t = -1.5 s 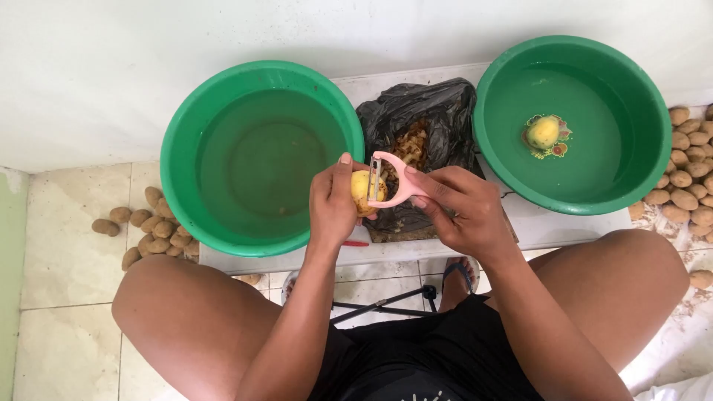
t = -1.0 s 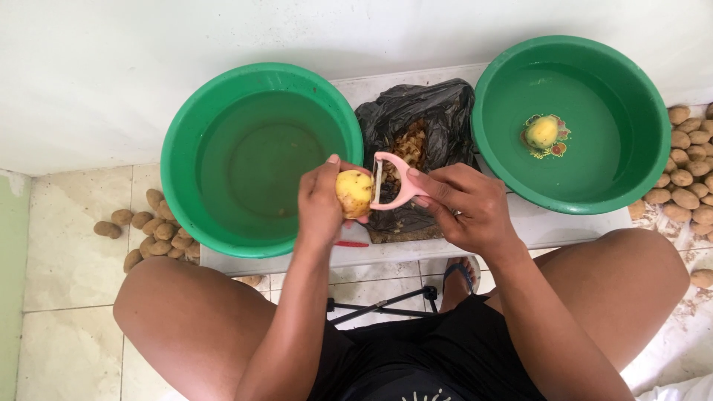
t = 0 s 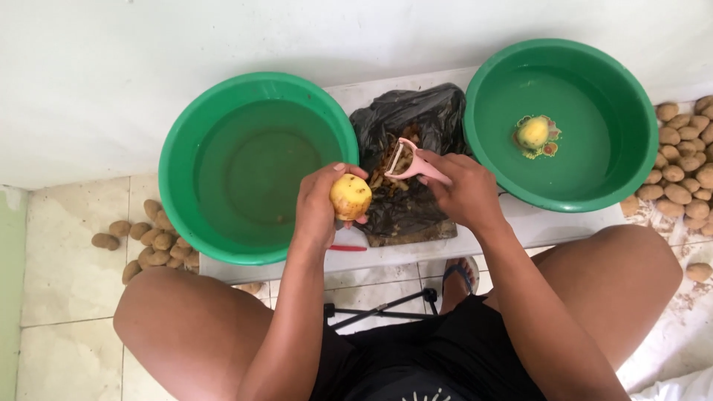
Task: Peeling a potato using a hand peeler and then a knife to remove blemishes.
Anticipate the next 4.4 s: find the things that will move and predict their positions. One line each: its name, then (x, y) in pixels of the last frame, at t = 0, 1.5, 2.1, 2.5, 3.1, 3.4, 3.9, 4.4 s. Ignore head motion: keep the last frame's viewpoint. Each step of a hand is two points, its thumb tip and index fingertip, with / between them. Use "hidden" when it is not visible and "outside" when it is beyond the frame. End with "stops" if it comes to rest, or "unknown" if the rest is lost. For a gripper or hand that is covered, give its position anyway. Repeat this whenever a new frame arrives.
partly peeled potato: (350, 196) (362, 211) (352, 201) (343, 196) (353, 191) (355, 189) (329, 179) (349, 178)
pink Y-shaped peeler: (417, 164) (400, 201) (393, 195) (390, 194) (404, 186) (394, 193) (428, 162) (434, 155)
left hand: (343, 168)/(365, 175) (357, 179)/(380, 195) (334, 177)/(359, 182) (317, 175)/(340, 177) (331, 169)/(353, 171) (326, 168)/(345, 171) (313, 158)/(330, 155) (337, 162)/(353, 147)
right hand: (429, 180)/(421, 156) (413, 206)/(404, 193) (403, 206)/(397, 188) (400, 213)/(395, 191) (418, 200)/(407, 174) (402, 209)/(398, 185) (432, 179)/(435, 157) (435, 173)/(437, 147)

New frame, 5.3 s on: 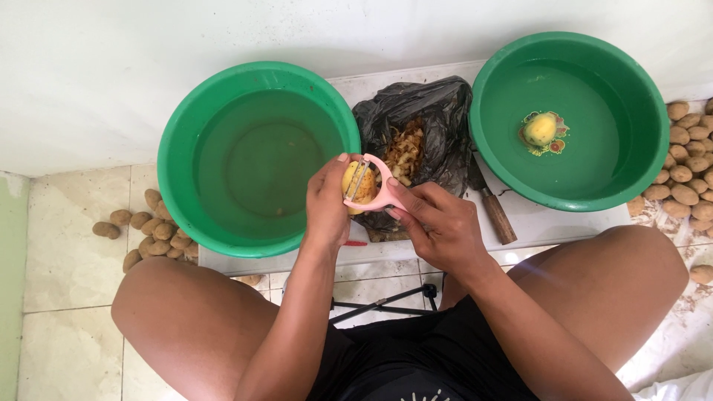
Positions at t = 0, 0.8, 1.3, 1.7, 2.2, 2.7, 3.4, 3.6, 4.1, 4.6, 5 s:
partly peeled potato: (359, 184) (349, 186) (367, 171) (361, 169) (361, 179) (355, 181) (346, 184) (337, 182) (333, 181) (331, 181) (341, 173)
pink Y-shaped peeler: (384, 192) (431, 159) (426, 157) (411, 173) (387, 191) (381, 197) (377, 204) (376, 206) (374, 207) (374, 208) (384, 201)
left hand: (345, 156)/(360, 160) (313, 147)/(357, 162) (381, 191)/(359, 147) (332, 156)/(366, 145) (334, 164)/(353, 159) (331, 166)/(350, 163) (319, 168)/(338, 167) (308, 167)/(327, 163) (304, 169)/(323, 167) (303, 174)/(321, 170) (312, 166)/(332, 162)
right hand: (396, 207)/(388, 183) (435, 177)/(438, 151) (434, 174)/(433, 149) (419, 194)/(417, 168) (391, 213)/(387, 185) (384, 222)/(381, 192) (381, 227)/(377, 200) (381, 231)/(376, 202) (380, 231)/(375, 202) (381, 232)/(375, 202) (392, 223)/(389, 190)

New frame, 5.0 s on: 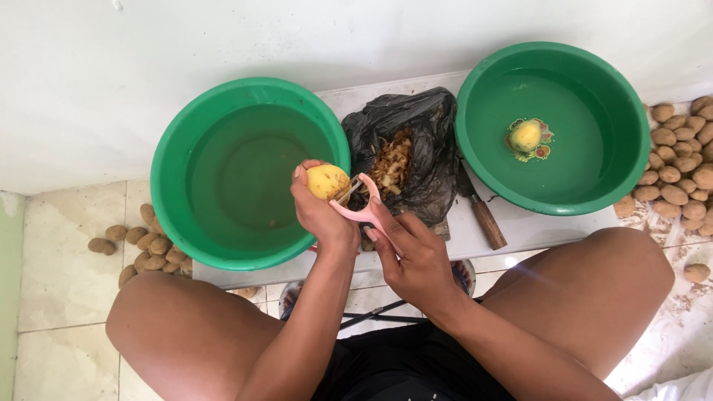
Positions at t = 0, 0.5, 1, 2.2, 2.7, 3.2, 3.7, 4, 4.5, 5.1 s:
partly peeled potato: (328, 183) (351, 163) (339, 155) (372, 175) (372, 161) (365, 171) (351, 184) (343, 185) (343, 183) (303, 172)
pink Y-shaped peeler: (370, 209) (392, 187) (396, 185) (420, 170) (443, 161) (426, 162) (387, 191) (381, 196) (378, 197) (368, 208)
left hand: (299, 176)/(318, 173) (320, 159)/(339, 152) (310, 147)/(326, 139) (384, 174)/(382, 175) (390, 158)/(383, 163) (354, 150)/(366, 145) (328, 163)/(344, 164) (321, 167)/(336, 166) (315, 169)/(329, 171) (269, 162)/(283, 161)
right hand: (379, 230)/(374, 198) (398, 210)/(399, 182) (398, 207)/(398, 181) (424, 192)/(429, 163) (446, 184)/(455, 156) (429, 182)/(433, 154) (390, 211)/(389, 183) (386, 214)/(383, 183) (382, 220)/(379, 189) (373, 230)/(368, 204)

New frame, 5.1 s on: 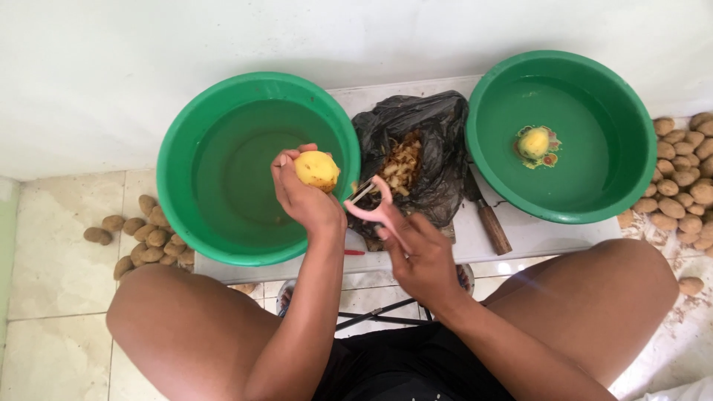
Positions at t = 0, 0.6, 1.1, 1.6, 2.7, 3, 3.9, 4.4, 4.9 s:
partly peeled potato: (316, 172) (364, 171) (364, 174) (371, 177) (362, 190) (356, 192) (346, 194) (303, 185) (350, 186)
pink Y-shaped peeler: (381, 211) (421, 180) (449, 166) (416, 186) (390, 207) (384, 211) (379, 218) (365, 241) (392, 206)
left hand: (283, 160)/(297, 160) (393, 159)/(387, 159) (377, 155)/(379, 151) (356, 155)/(373, 147) (349, 168)/(357, 168) (341, 172)/(347, 170) (325, 183)/(325, 182) (276, 173)/(280, 172) (319, 176)/(332, 171)
right hand: (385, 233)/(382, 207) (422, 201)/(422, 176) (446, 189)/(451, 162) (417, 204)/(418, 176) (394, 227)/(392, 200) (389, 235)/(387, 206) (382, 243)/(382, 210) (375, 266)/(372, 236) (393, 230)/(395, 200)

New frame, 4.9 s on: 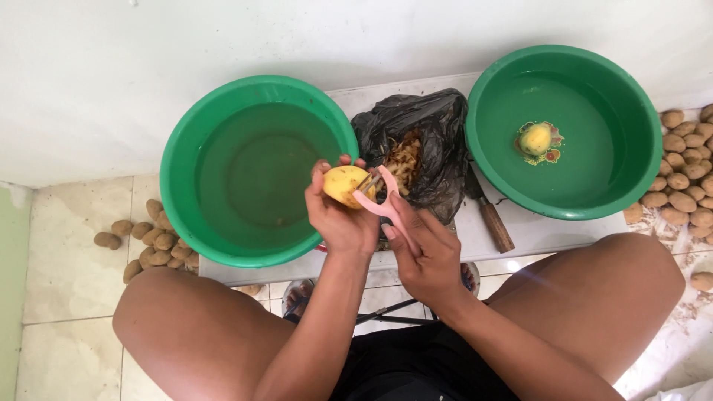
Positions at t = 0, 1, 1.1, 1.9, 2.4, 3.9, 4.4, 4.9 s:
partly peeled potato: (348, 186) (364, 188) (364, 187) (358, 191) (322, 183) (366, 193) (347, 187) (350, 191)
pink Y-shaped peeler: (389, 205) (407, 188) (397, 195) (382, 207) (388, 212) (395, 206) (415, 192) (425, 169)
left hand: (317, 176)/(329, 172) (352, 183)/(375, 158) (349, 183)/(370, 159) (343, 166)/(359, 170) (297, 158)/(320, 158) (355, 169)/(373, 172) (332, 165)/(353, 165) (335, 169)/(353, 168)
right hand: (390, 229)/(392, 199) (410, 209)/(408, 183) (402, 215)/(398, 190) (392, 228)/(385, 203) (395, 231)/(391, 212) (407, 218)/(398, 198) (426, 212)/(419, 196) (424, 187)/(427, 164)

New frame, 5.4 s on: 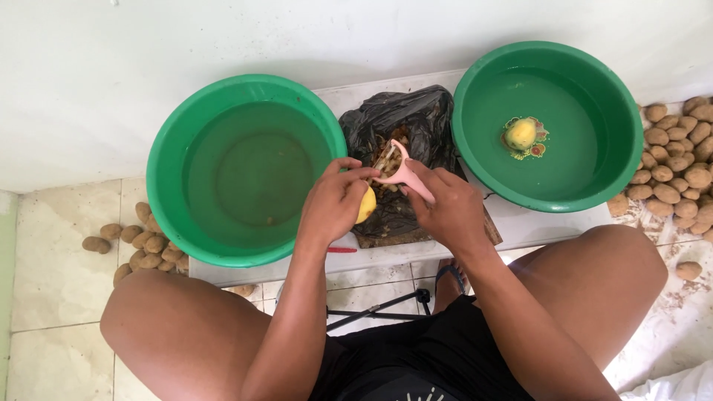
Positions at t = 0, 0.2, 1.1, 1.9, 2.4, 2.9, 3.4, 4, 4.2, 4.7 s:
partly peeled potato: (365, 204) (371, 204) (377, 203) (341, 179) (356, 193) (382, 204) (381, 204) (381, 200) (382, 201) (376, 191)
pink Y-shaped peeler: (402, 172) (399, 178) (401, 177) (459, 158) (413, 164) (404, 172) (403, 173) (405, 173) (403, 174) (409, 164)
left hand: (360, 184)/(379, 175) (366, 187)/(380, 173) (379, 192)/(387, 160) (323, 158)/(342, 156) (348, 170)/(364, 163) (380, 185)/(387, 159) (378, 186)/(386, 156) (381, 182)/(384, 151) (380, 182)/(374, 146) (367, 170)/(385, 161)
right hand: (410, 188)/(408, 164) (405, 196)/(403, 172) (406, 197)/(404, 172) (481, 189)/(466, 154) (430, 170)/(412, 178) (422, 173)/(405, 185) (422, 175)/(406, 186) (426, 176)/(410, 183) (423, 176)/(407, 185) (426, 173)/(412, 169)

